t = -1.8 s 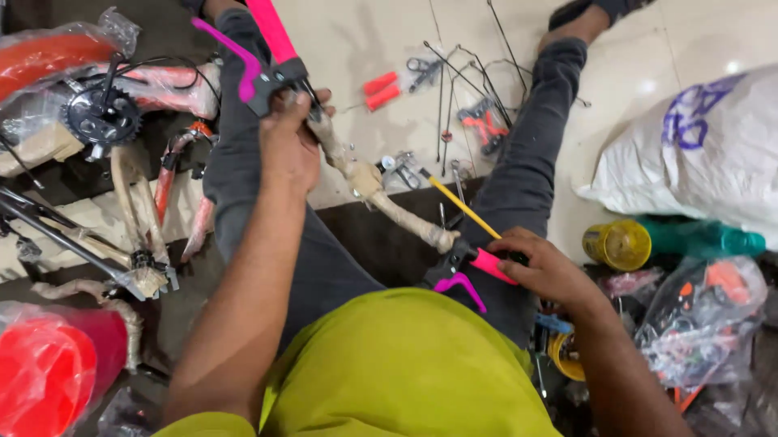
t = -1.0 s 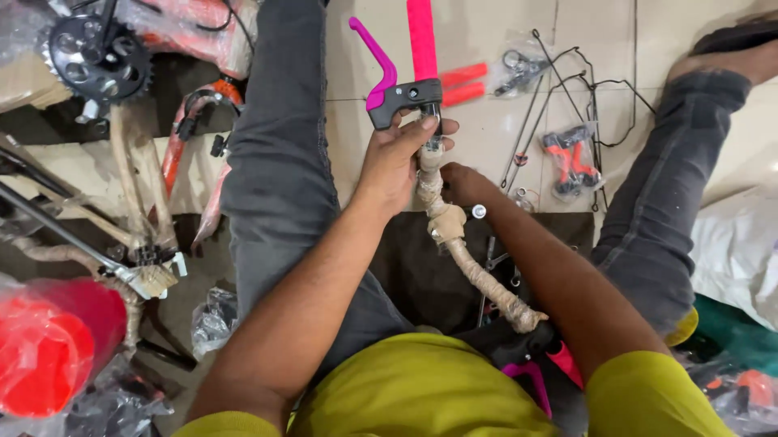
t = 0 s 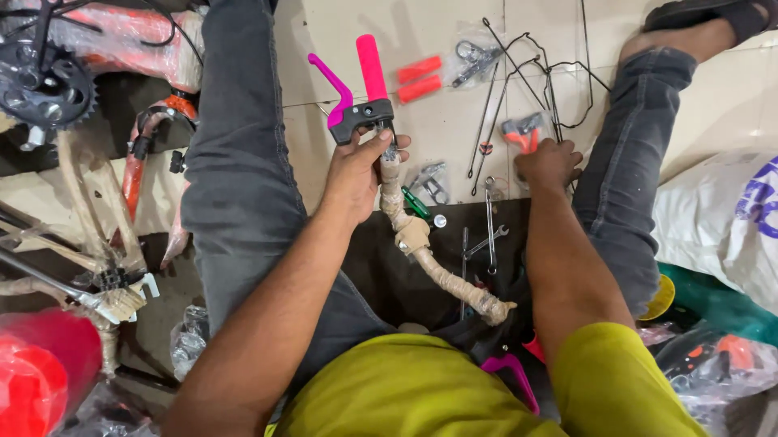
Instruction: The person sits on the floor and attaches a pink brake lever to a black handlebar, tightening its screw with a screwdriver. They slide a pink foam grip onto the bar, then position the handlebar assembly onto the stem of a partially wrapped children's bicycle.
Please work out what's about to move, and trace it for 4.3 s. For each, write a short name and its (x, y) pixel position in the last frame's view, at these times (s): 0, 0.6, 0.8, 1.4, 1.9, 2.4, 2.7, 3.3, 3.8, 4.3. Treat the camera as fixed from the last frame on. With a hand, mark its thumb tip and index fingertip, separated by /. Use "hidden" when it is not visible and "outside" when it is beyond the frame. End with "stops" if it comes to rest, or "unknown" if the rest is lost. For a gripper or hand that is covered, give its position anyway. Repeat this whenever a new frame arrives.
wrapped handlebar with pink grips and brake levers: (412, 235) (406, 229) (404, 226) (404, 225) (408, 220) (408, 230) (406, 236) (420, 251) (433, 261) (439, 263)
screwdriver with green handle and yellow shaft: (412, 200) (412, 200) (412, 200) (412, 200) (412, 200) (424, 173) (432, 154) (663, 217) (667, 227) (635, 273)
bag of orange and black pedals: (525, 137) (428, 57) (425, 59) (427, 62) (438, 64) stops
left hand: (387, 133)/(385, 124) (379, 128)/(378, 118) (378, 127)/(375, 115) (378, 128)/(376, 115) (373, 124)/(375, 111) (352, 118)/(368, 107) (343, 127)/(357, 118) (330, 151)/(361, 149) (362, 177)/(378, 167) (382, 173)/(385, 161)
right hand: (525, 159)/(545, 149) (428, 82)/(453, 65) (431, 85)/(452, 69) (440, 89)/(459, 72) (426, 148)/(426, 141) (407, 188)/(412, 177) (446, 168)/(443, 150) (717, 227)/(737, 209) outside outside/(776, 215)

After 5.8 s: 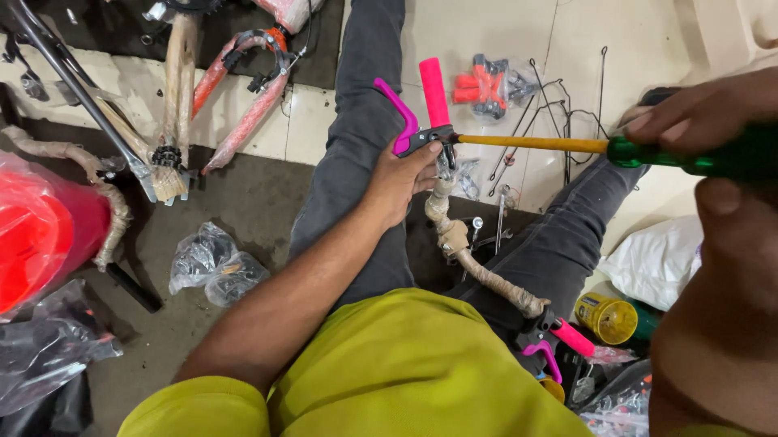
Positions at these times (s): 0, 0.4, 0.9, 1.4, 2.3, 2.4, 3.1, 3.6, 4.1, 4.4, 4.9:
screwdriver with green handle and yellow shaft: (608, 148) (612, 179) (603, 190) (587, 211) (593, 174) (594, 170) (610, 144) (632, 166) (596, 150) (666, 147) (650, 153)
left hand: (436, 144)/(439, 141) (437, 143)/(438, 139) (438, 155)/(439, 141) (441, 149)/(439, 138) (439, 149)/(431, 129) (440, 148)/(436, 132) (443, 149)/(442, 138) (442, 148)/(442, 136) (441, 156)/(442, 144) (443, 150)/(441, 140) (449, 154)/(448, 144)
right hand: (692, 172)/(682, 146) (705, 232)/(673, 208) unknown

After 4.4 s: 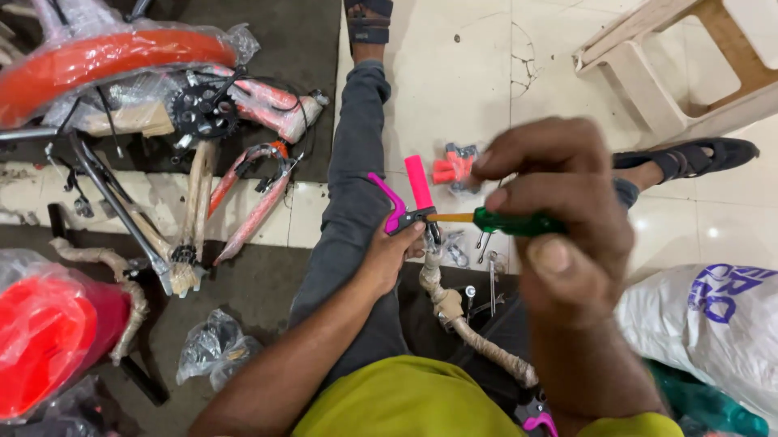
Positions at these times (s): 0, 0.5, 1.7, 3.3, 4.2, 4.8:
wrapped handlebar with pink grips and brake levers: (447, 305) (452, 304) (448, 307) (455, 306) (512, 227) (456, 204)
screwdriver with green handle and yellow shaft: (484, 218) (501, 220) (504, 215) (545, 282) (516, 204) (464, 210)
left hand: (421, 224)/(420, 215) (428, 227)/(427, 218) (427, 229)/(426, 221) (432, 232)/(436, 220) (348, 241)/(342, 217) (493, 58)/(500, 71)
right hand: (573, 215)/(523, 183) (581, 211)/(559, 167) (557, 208)/(600, 161) (525, 297)/(531, 263) (497, 288)/(475, 276) (474, 290)/(462, 283)

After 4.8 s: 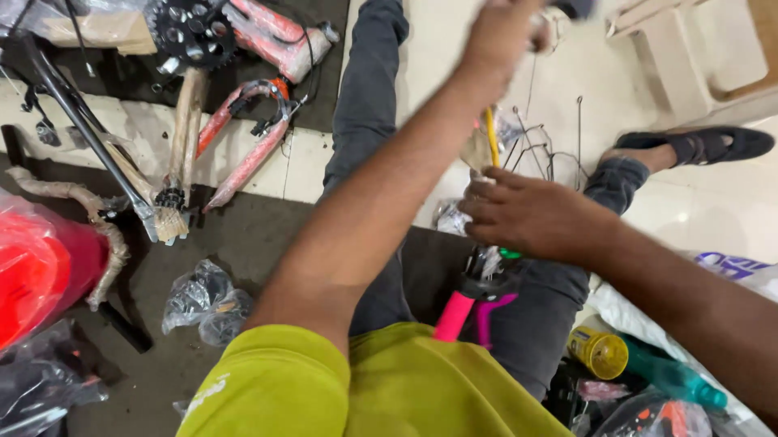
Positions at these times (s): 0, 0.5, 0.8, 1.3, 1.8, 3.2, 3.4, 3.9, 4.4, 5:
wrapped handlebar with pink grips and brake levers: (484, 152) (423, 176) (426, 194) (430, 197) (454, 233) (461, 247) (462, 248) (455, 250) stops
screwdriver with green handle and yellow shaft: (495, 158) (622, 262) (568, 253) (553, 277) (595, 319) (588, 328) (570, 313) (604, 159) (548, 132) (561, 139)
left hand: outside/(551, 6) (369, 73)/(372, 80) (388, 88)/(381, 91) (411, 96)/(382, 90) (448, 117)/(439, 119) (428, 156)/(436, 151) (430, 156)/(438, 153) (432, 159)/(437, 153) stops
right hand: (494, 243)/(482, 234) (523, 267)/(539, 234) (474, 267)/(484, 232) (474, 293)/(484, 255) (509, 327)/(516, 293) (510, 329)/(518, 297) (542, 307)/(560, 275) (765, 186)/(679, 152) (696, 149)/(632, 78) (718, 162)/(599, 119)

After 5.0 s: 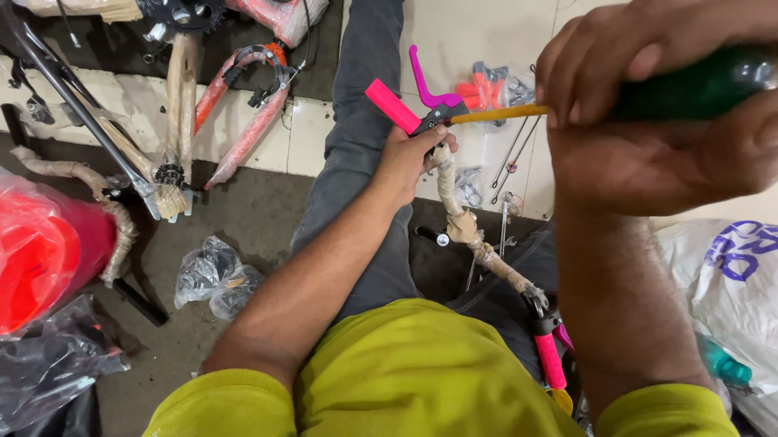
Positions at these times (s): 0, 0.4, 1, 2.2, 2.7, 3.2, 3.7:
wrapped handlebar with pink grips and brake levers: (462, 227) (463, 228) (461, 226) (497, 240) (487, 240) (480, 243) (478, 239)
screwdriver with green handle and yellow shaft: (583, 106) (574, 119) (523, 108) outside (727, 117) (669, 133) (658, 134)
left hand: (441, 129)/(442, 127) (441, 129)/(444, 130) (440, 125)/(441, 127) (498, 114)/(505, 116) (493, 135)/(493, 133) (489, 143)/(490, 143) (486, 141)/(486, 138)
right hand: outside/(631, 79) (721, 139)/(577, 113) (602, 138)/(577, 43) unknown

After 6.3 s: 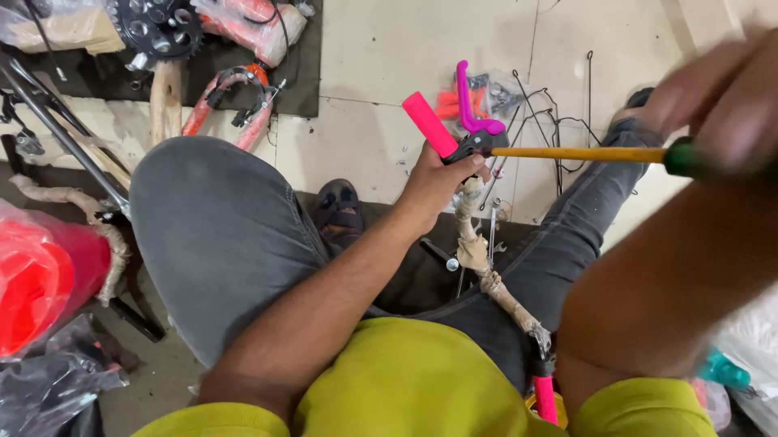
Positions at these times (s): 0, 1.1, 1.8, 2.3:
wrapped handlebar with pink grips and brake levers: (473, 252) (482, 251) (481, 239) (491, 150)
screwdriver with green handle and yellow shaft: (659, 155) (693, 352) (569, 408) (610, 344)
left hand: (481, 159)/(482, 150) (474, 165)/(463, 143) (480, 172)/(478, 141) (436, 103)/(432, 65)
right hand: (756, 161)/(739, 170) (669, 340)/(674, 320) (537, 396)/(541, 385) (563, 331)/(570, 308)

